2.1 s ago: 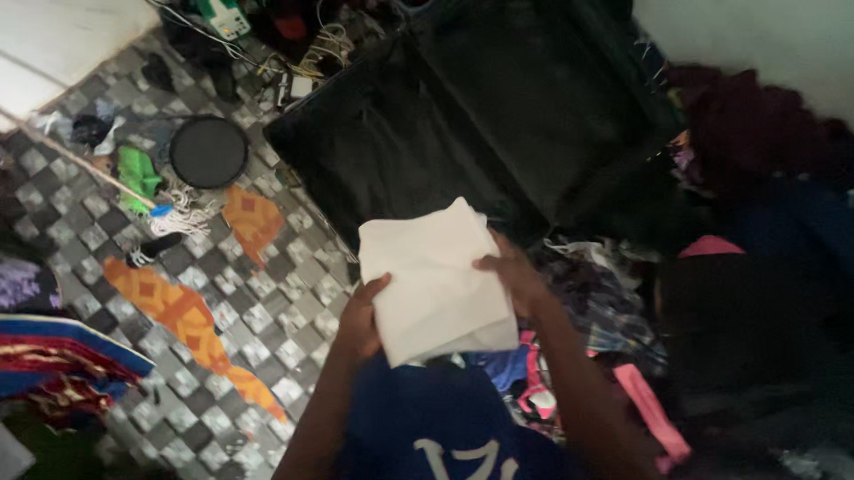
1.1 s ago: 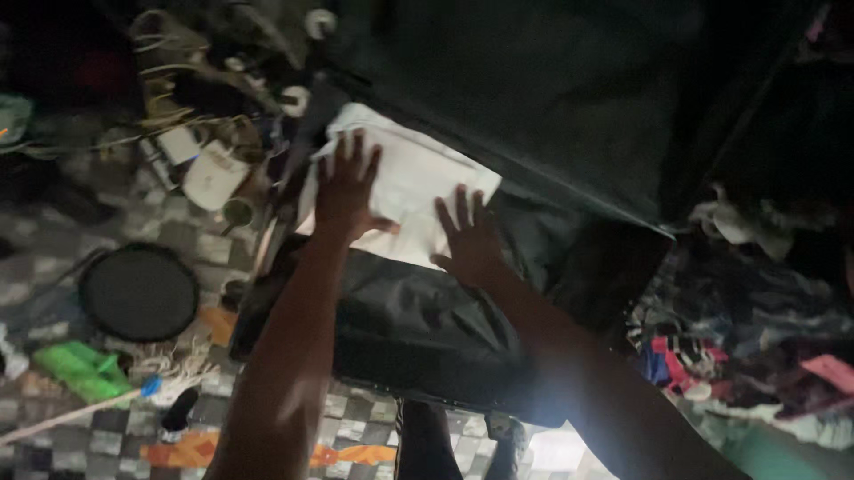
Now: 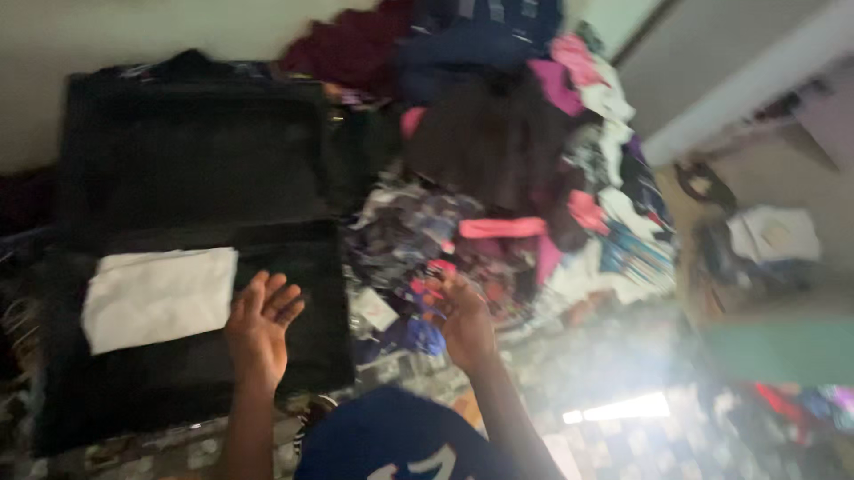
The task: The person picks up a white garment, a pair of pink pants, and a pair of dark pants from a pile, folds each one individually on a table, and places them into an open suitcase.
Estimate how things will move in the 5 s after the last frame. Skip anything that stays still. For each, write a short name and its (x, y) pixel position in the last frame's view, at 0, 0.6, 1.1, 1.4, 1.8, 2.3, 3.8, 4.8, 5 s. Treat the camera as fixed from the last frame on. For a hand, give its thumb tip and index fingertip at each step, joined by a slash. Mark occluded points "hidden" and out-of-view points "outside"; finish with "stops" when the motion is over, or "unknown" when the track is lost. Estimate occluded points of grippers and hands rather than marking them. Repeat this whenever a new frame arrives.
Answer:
pink pants: (554, 87) (554, 87) (554, 87) (554, 87) (554, 87) (542, 128) (734, 304) outside outside
dark satin bonnet with pink ties: (570, 216) (570, 216) (570, 216) (570, 216) (571, 209) (624, 193) stops
left hand: (255, 290)/(265, 277) (493, 239)/(495, 238) (508, 194)/(478, 196) (505, 180)/(501, 187) (565, 214)/(547, 215) (597, 208)/(594, 203) (726, 304)/(718, 298) outside outside
right hand: (455, 283)/(445, 274) (689, 344)/(671, 323) (669, 246)/(655, 236) (619, 234)/(608, 226) (601, 220)/(589, 216) (692, 187)/(676, 186) (755, 294)/(733, 286) outside outside

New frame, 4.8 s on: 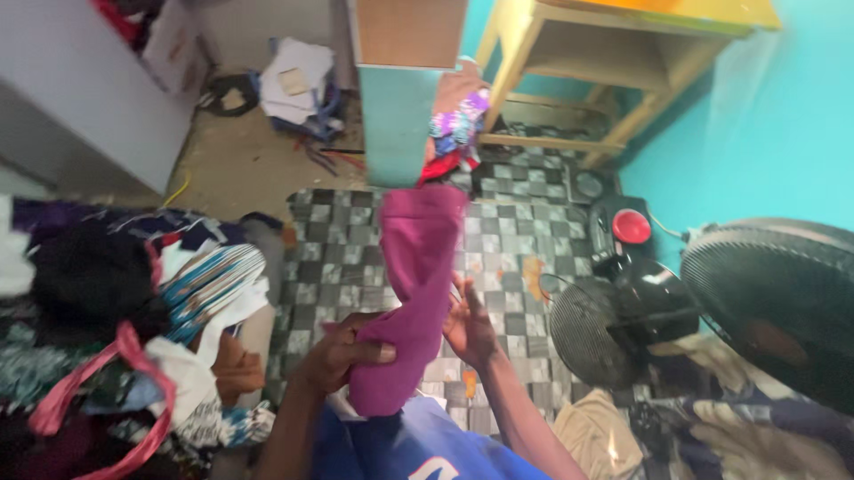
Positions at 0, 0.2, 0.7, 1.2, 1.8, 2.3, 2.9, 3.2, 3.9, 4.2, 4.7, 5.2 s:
pink pants: (411, 296) (447, 323) (533, 178) (604, 91) outside outside outside outside outside outside outside outside
left hand: (386, 354)/(409, 329) (426, 332)/(437, 325) (473, 154)/(496, 166) (593, 68)/(597, 76) outside outside outside outside outside outside outside outside
right hand: (470, 285)/(435, 280) (465, 296)/(448, 293) (575, 168)/(567, 148) (607, 169)/(603, 165) outside outside outside outside outside outside outside outside

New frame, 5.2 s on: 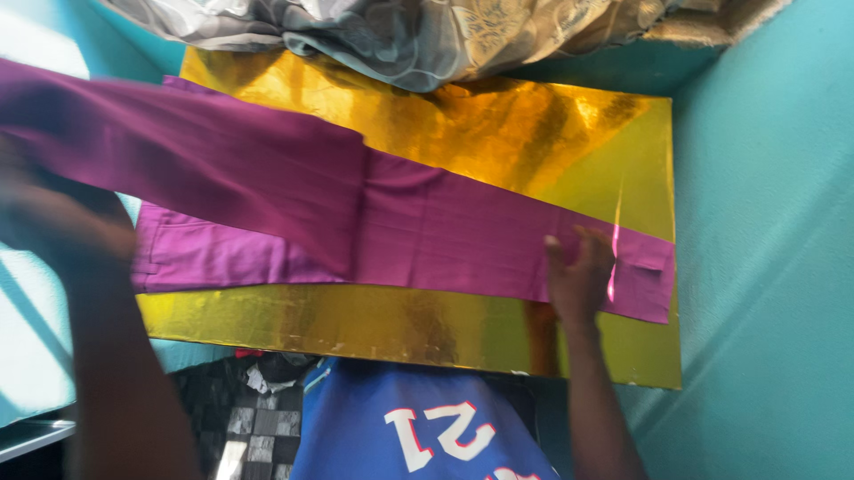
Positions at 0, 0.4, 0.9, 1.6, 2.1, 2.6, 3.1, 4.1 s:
pink pants: (367, 213) (358, 215) (339, 218) (357, 209) (335, 215) (337, 209) (357, 212) (392, 217)
left hand: (150, 206)/(95, 193) (262, 212)/(211, 175) (278, 203)/(254, 180) (273, 179)/(271, 187) (272, 246)/(243, 215) (255, 244)/(224, 208) (296, 227)/(270, 181) (506, 279)/(511, 262)
right hand: (550, 238)/(577, 228) (591, 229)/(628, 222) (499, 206)/(521, 193) (315, 161)/(306, 142) (270, 129)/(260, 113) (486, 227)/(527, 216) (598, 229)/(645, 235) (586, 231)/(546, 209)

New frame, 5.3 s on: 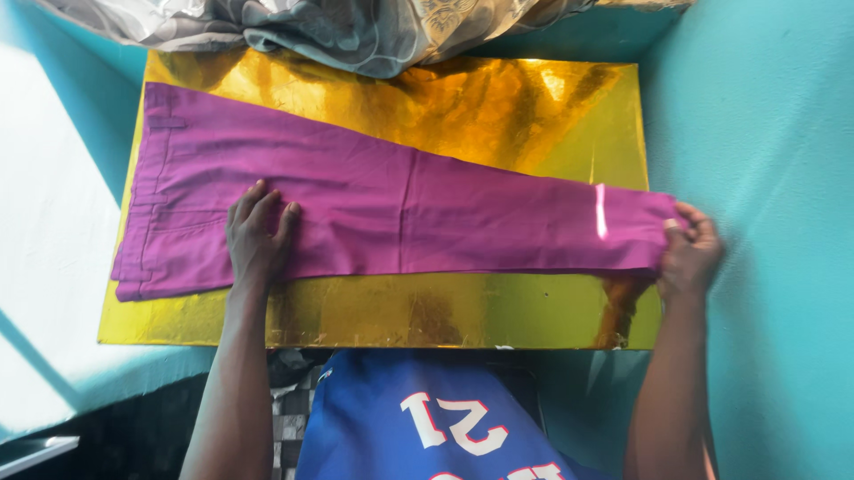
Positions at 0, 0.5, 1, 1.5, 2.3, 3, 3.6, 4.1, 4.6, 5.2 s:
pink pants: (367, 207) (367, 207) (361, 213) (362, 212) (228, 192) (245, 199) (263, 197) (268, 198) (231, 191) (197, 196)
left hand: (294, 208)/(274, 193) (319, 208)/(292, 184) (390, 171)/(355, 127) (302, 211)/(279, 164) (209, 173)/(233, 176) (132, 163)/(134, 136) (221, 190)/(203, 148) (234, 162)/(254, 142) (206, 165)/(261, 152) (156, 163)/(144, 123)
right hand: (668, 221)/(676, 206) (661, 220)/(668, 209) (577, 206)/(609, 190) (630, 207)/(657, 223) (256, 215)/(282, 194) (370, 212)/(389, 195) (360, 181)/(388, 161) (388, 202)/(430, 187) (281, 183)/(298, 163) (230, 209)/(248, 181)

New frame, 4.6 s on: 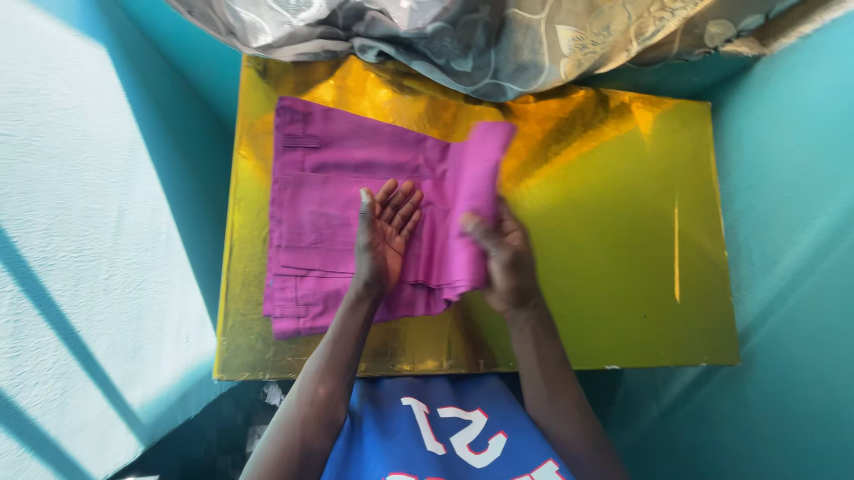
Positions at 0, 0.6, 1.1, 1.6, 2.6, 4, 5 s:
pink pants: (387, 220) (319, 220) (324, 213) (333, 232) (397, 338) outside outside
left hand: (361, 192)/(394, 174) (290, 184)/(277, 139) (301, 195)/(280, 159) (307, 207)/(273, 178) (332, 348)/(300, 332) outside outside
right hand: (466, 219)/(466, 195) (378, 237)/(392, 207) (359, 201)/(381, 162) (385, 220)/(418, 180) (438, 296)/(429, 257) outside outside

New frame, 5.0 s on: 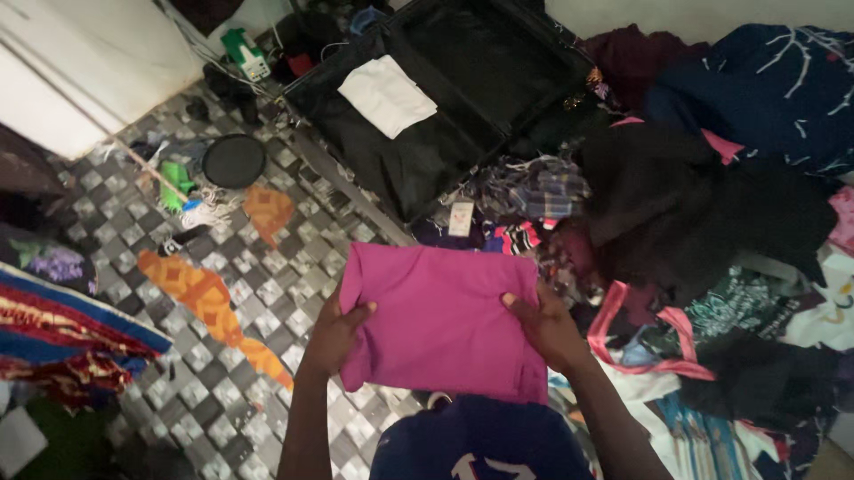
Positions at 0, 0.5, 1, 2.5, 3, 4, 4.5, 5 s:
pink pants: (443, 320) (408, 208) (381, 140) (389, 113) (395, 100) stops
dark navy pants: (707, 113) (707, 113) (707, 113) (707, 113) (707, 113) (707, 113) (707, 113) (687, 121)
left hand: (375, 305)/(377, 279) (361, 152)/(367, 141) (345, 78)/(351, 72) (387, 77)/(388, 59) (368, 69)/(375, 84) (598, 157)/(610, 176) (736, 192)/(728, 198) (752, 218)/(731, 212)
right hand: (505, 299)/(500, 283) (467, 174)/(465, 167) (421, 111)/(426, 113) (386, 124)/(409, 121) (429, 155)/(438, 158) (636, 331)/(640, 324) (787, 281)/(779, 278) (796, 275)/(784, 271)

